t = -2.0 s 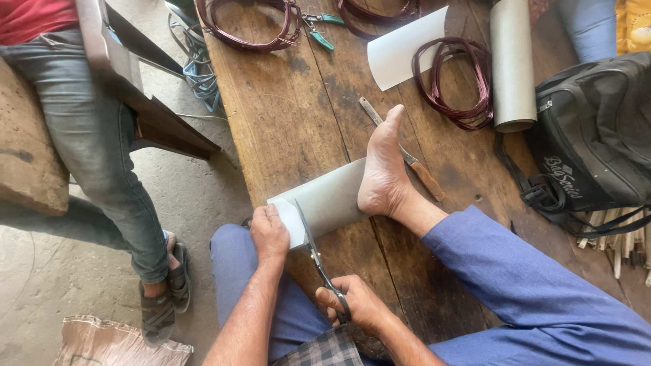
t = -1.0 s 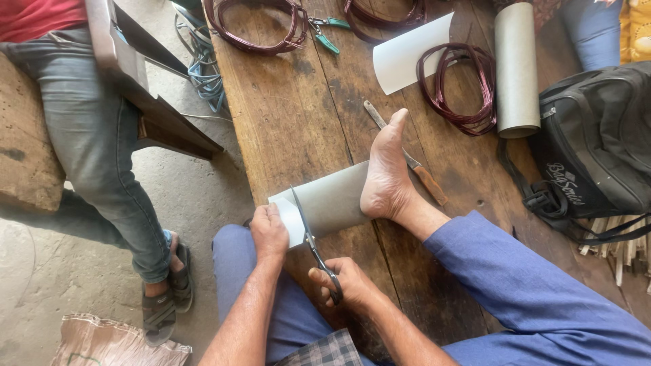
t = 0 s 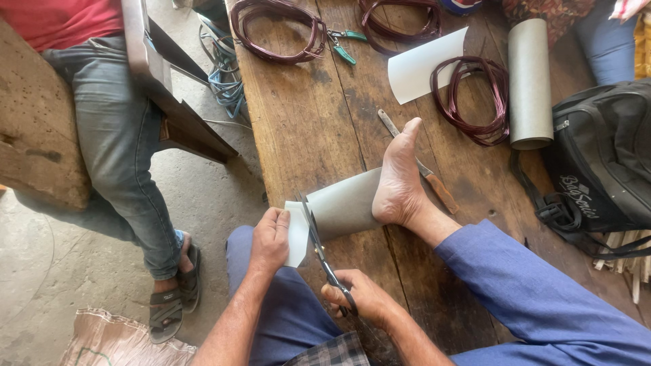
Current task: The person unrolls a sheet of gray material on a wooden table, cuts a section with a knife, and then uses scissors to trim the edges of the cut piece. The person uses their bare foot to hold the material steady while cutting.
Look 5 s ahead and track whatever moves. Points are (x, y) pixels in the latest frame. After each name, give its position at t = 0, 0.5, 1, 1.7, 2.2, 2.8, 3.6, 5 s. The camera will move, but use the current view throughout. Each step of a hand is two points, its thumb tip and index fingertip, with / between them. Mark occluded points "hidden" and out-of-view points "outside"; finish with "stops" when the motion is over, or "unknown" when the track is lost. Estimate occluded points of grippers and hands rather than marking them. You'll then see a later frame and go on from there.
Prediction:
black-handled scissors: (321, 256) (321, 255) (325, 255) (344, 280) (347, 289) (345, 289) (377, 224) (362, 290)
small white template piece: (296, 233) (297, 231) (298, 234) (296, 265) (295, 274) (294, 274) (332, 249) (305, 240)
left hand: (286, 212)/(290, 221) (287, 210)/(291, 219) (290, 209)/(294, 219) (308, 235)/(308, 245) (310, 244)/(310, 254) (309, 245)/(307, 254) (313, 227)/(321, 232) (318, 245)/(323, 240)
right hand: (325, 289)/(332, 298) (325, 289)/(331, 300) (328, 295)/(334, 305) (371, 339)/(364, 338) (364, 356)/(376, 342) (362, 355)/(379, 342) (337, 280)/(341, 269) (380, 361)/(377, 349)

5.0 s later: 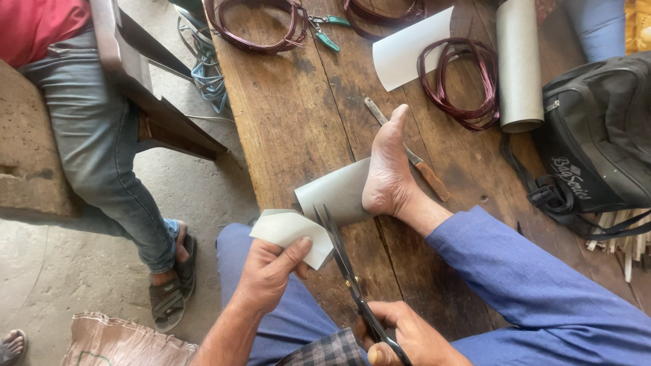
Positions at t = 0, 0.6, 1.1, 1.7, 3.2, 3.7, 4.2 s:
black-handled scissors: (352, 285) (350, 286) (365, 237) (344, 237) (355, 295) stops
small white template piece: (293, 236) (293, 236) (302, 246) (331, 297) (310, 270) stops
left hand: (306, 241)/(312, 236) (304, 241)/(312, 235) (315, 253)/(324, 249) (319, 288)/(326, 279) (305, 250)/(316, 247) stops
right hand: (370, 357)/(369, 343) (365, 356)/(370, 342) (346, 305)/(351, 294) (349, 303)/(353, 295) (374, 365)/(374, 350) stops

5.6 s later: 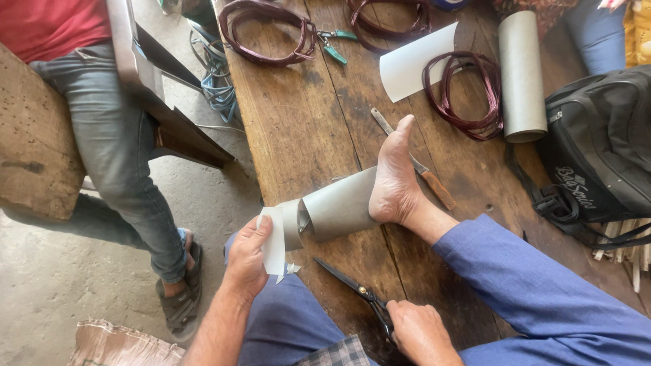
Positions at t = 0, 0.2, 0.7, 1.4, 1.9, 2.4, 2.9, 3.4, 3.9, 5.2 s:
small white template piece: (274, 243) (276, 247) (286, 223) (314, 289) (305, 233) (283, 230) (298, 255) (290, 241) (307, 161) (361, 161)
small gray sheet piece: (289, 222) (292, 213) (291, 194) (352, 287) (354, 262) (360, 211) (366, 139) (323, 137) (323, 137) hidden
left hand: (264, 216)/(284, 214) (269, 222)/(286, 219) (287, 211)/(281, 207) (314, 284)/(312, 280) (290, 220)/(294, 216) (271, 221)/(276, 217) (294, 244)/(298, 238) (281, 230)/(284, 225) (304, 151)/(304, 151) (357, 150)/(354, 151)
right hand: (398, 327)/(396, 317) (397, 328)/(394, 307) (361, 336)/(367, 322) (357, 279)/(352, 270) (365, 255)/(364, 248) (377, 209)/(378, 203) (372, 136)/(372, 124) (415, 123)/(424, 109) (374, 340)/(378, 318) (364, 328)/(370, 309)

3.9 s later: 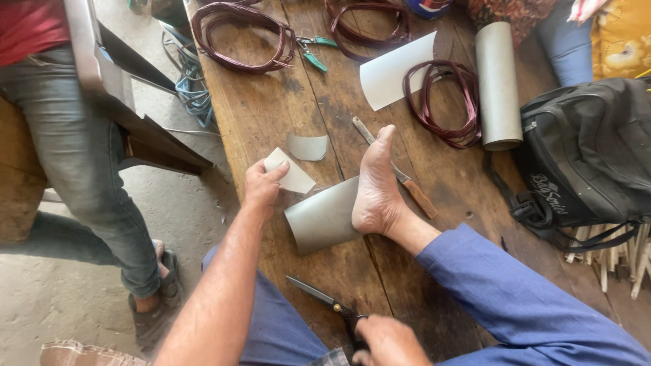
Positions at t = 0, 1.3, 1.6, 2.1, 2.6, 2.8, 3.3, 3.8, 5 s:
black-handled scissors: (338, 308) (337, 309) (345, 304) (332, 301) (345, 318) (365, 315) (348, 326) (351, 312) (352, 316)
small white template piece: (290, 173) (345, 172) (340, 160) (296, 247) (294, 230) (283, 244) (293, 234) (300, 233) (302, 231)
gray rolled sheet: (321, 216) (321, 216) (321, 216) (321, 216) (321, 216) (321, 216) (324, 214) (324, 214) (336, 214)
left hand: (287, 163)/(287, 162) (341, 161)/(338, 162) (338, 152)/(334, 154) (289, 235)/(291, 233) (290, 224)/(284, 223) (276, 231)/(279, 231) (292, 236)/(278, 225) (298, 231)/(295, 232) (298, 231)/(298, 231)
right hand: (360, 356)/(363, 332) (350, 343)/(356, 323) (374, 161)/(358, 163) (383, 124)/(353, 140) (382, 127)/(355, 145) (385, 127)/(358, 142) (390, 124)/(355, 140) (371, 361)/(369, 356) outside/(371, 350)

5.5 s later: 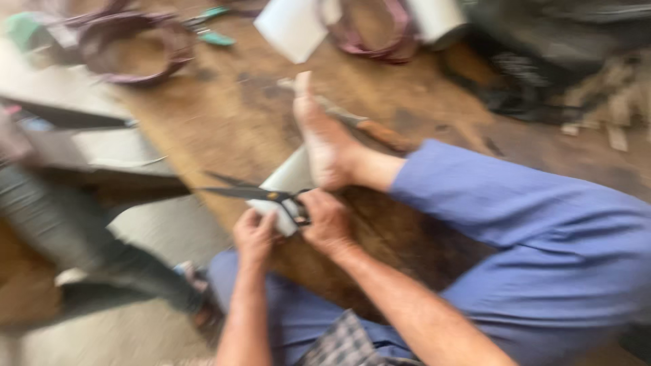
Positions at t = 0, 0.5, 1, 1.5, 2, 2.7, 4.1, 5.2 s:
black-handled scissors: (271, 196) (270, 187) (268, 189) (266, 189) (268, 188) (349, 279) (324, 246) (323, 246)
left hand: (272, 214)/(272, 214) (271, 206)/(273, 217) (265, 205)/(274, 215) (264, 205)/(272, 214) (263, 206)/(273, 214) (262, 204)/(274, 212) stops
right hand: (301, 216)/(301, 200) (293, 216)/(299, 195) (296, 218)/(298, 196) (290, 219)/(297, 197) (289, 219)/(298, 195) (371, 311)/(391, 324) (331, 281)/(353, 282) (331, 284)/(354, 281)

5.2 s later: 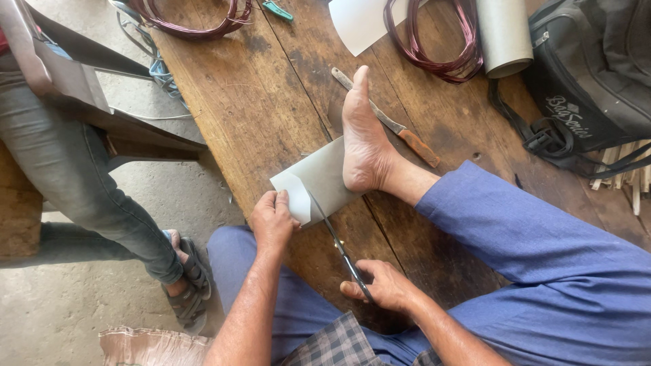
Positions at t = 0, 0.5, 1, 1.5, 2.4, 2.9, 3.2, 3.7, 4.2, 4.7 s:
black-handled scissors: (340, 247) (340, 250) (334, 255) (330, 249) (335, 244) (335, 246) (335, 246) (326, 232) (324, 228) (317, 214)
right hand: (343, 288)/(363, 289) (349, 288)/(356, 297) (346, 292)/(351, 303) (350, 280)/(339, 292) (348, 279)/(352, 291) (342, 283)/(356, 291) (341, 284)/(357, 292) (332, 266)/(343, 275) (330, 267)/(343, 274) (320, 248)/(334, 254)

